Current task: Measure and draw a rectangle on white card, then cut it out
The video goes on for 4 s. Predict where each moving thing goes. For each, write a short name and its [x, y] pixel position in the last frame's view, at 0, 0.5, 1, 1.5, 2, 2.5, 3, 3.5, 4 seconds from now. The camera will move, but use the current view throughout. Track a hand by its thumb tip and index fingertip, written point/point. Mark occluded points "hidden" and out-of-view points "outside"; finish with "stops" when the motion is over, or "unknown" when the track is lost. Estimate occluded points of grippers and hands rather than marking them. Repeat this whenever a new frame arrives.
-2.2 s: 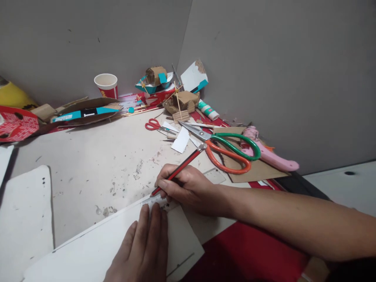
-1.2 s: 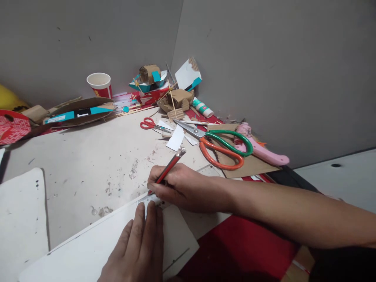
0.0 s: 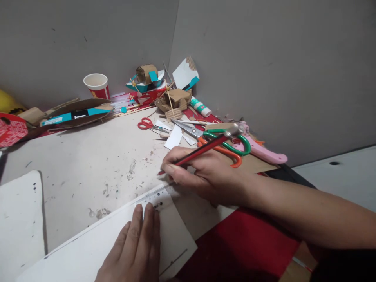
red and black pencil: [197, 154] [191, 170] [172, 206] [180, 168] [175, 177] [174, 179] [175, 182] [173, 180] [191, 171]
clear plastic ruler: [167, 194] [174, 208] [182, 225] stops
right hand: [167, 167]/[171, 180] [161, 171]/[150, 171] [151, 208]/[140, 203] [152, 183]/[149, 188] [153, 191]/[155, 203] [150, 195]/[154, 205] [151, 194]/[157, 206] [151, 194]/[159, 205] [156, 179]/[148, 184]

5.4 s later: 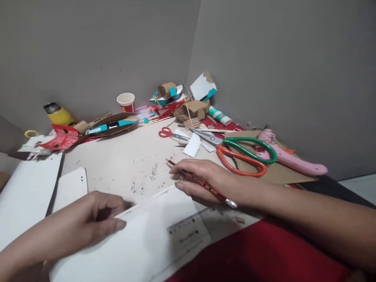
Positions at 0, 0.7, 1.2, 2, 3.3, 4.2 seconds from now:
red and black pencil: [201, 183] [215, 166] [217, 185] [217, 179] [218, 211] hidden
clear plastic ruler: [203, 222] [203, 222] [203, 222] [203, 222] [197, 218] hidden
white card with pencil lines: [132, 244] [133, 219] [135, 170] [153, 201] [124, 206] [123, 204]
left hand: [125, 223]/[107, 230] [107, 177]/[110, 180] [120, 170]/[134, 167] [132, 187]/[142, 183] [114, 174]/[114, 163] [103, 169]/[106, 165]
right hand: [179, 186]/[172, 177] [178, 181]/[178, 181] [174, 192]/[177, 191] [178, 193]/[171, 193] [225, 217]/[202, 206] unknown

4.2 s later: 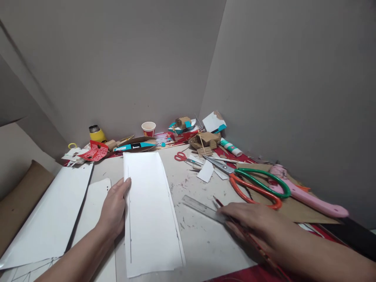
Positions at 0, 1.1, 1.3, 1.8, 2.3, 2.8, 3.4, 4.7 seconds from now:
red and black pencil: hidden [201, 199] [199, 194] [199, 189] [206, 183] [222, 184] [229, 206] [187, 225]
clear plastic ruler: hidden [177, 182] [177, 181] [175, 185] [172, 178] [182, 172] [183, 197] [175, 236]
white card with pencil lines: [150, 210] [172, 229] stops
left hand: [132, 179]/[131, 177] [145, 184]/[142, 181] [143, 182]/[139, 176] [149, 186]/[149, 190] [138, 177]/[141, 177] [141, 178]/[141, 176] [157, 190]/[159, 187] [164, 242]/[173, 246]

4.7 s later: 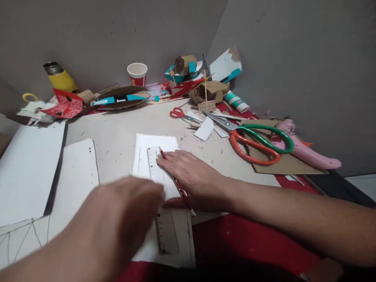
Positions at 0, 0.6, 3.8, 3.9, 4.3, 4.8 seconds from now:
red and black pencil: [177, 183] [176, 187] [158, 183] [159, 182] [186, 145] [184, 126]
clear plastic ruler: [164, 194] [161, 199] [139, 188] [140, 180] [140, 175] [143, 160]
left hand: [152, 204]/[162, 205] [147, 178]/[152, 160] unknown
right hand: [165, 208]/[156, 162] [167, 221]/[153, 168] [145, 206]/[138, 164] [148, 197]/[139, 163] [164, 141]/[154, 135] [163, 130]/[160, 135]

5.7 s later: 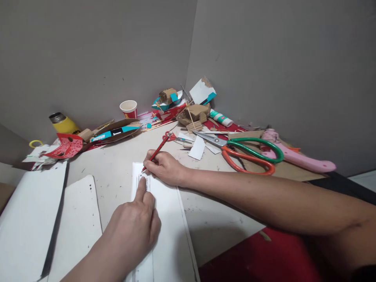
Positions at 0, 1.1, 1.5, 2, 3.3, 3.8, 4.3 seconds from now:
red and black pencil: [157, 152] [153, 153] [154, 150] [152, 149] [201, 157] [197, 163] [195, 156]
clear plastic ruler: [146, 186] [147, 185] [147, 185] [148, 185] [159, 229] [171, 228] [169, 233]
left hand: [150, 210]/[149, 213] [150, 210]/[148, 216] [151, 209]/[148, 214] [151, 209]/[149, 215] [161, 221]/[158, 212] [169, 235]/[170, 207] [162, 242]/[171, 208]
right hand: [145, 165]/[148, 168] [144, 165]/[147, 170] [146, 164]/[149, 169] [147, 164]/[149, 170] [173, 157]/[167, 159] [172, 161]/[165, 162] [174, 154]/[167, 153]

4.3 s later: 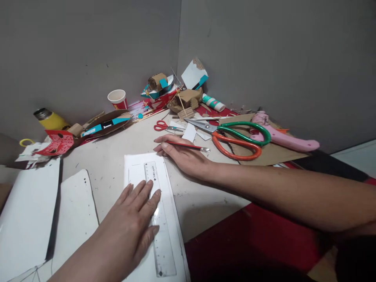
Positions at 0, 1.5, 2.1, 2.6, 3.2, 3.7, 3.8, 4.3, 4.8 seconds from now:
red and black pencil: [182, 145] [178, 148] [182, 149] [182, 149] [181, 148] [175, 150] [175, 150] [181, 143] [178, 143]
clear plastic ruler: [159, 217] [158, 213] [160, 215] [160, 215] [159, 214] [158, 213] [158, 213] [158, 210] [157, 208]
left hand: [152, 225]/[161, 195] [161, 244]/[161, 196] [165, 246]/[164, 196] [167, 249]/[164, 196] [170, 256]/[163, 196] [162, 255]/[162, 195] [161, 255]/[163, 194] [161, 254]/[163, 194] [155, 235]/[164, 192]
right hand: [161, 144]/[155, 144] [161, 146]/[155, 144] [160, 148]/[157, 148] [160, 148]/[158, 149] [162, 149]/[156, 149] [160, 148]/[153, 146] [160, 147]/[153, 145] [159, 146]/[151, 148] [158, 148]/[152, 151]

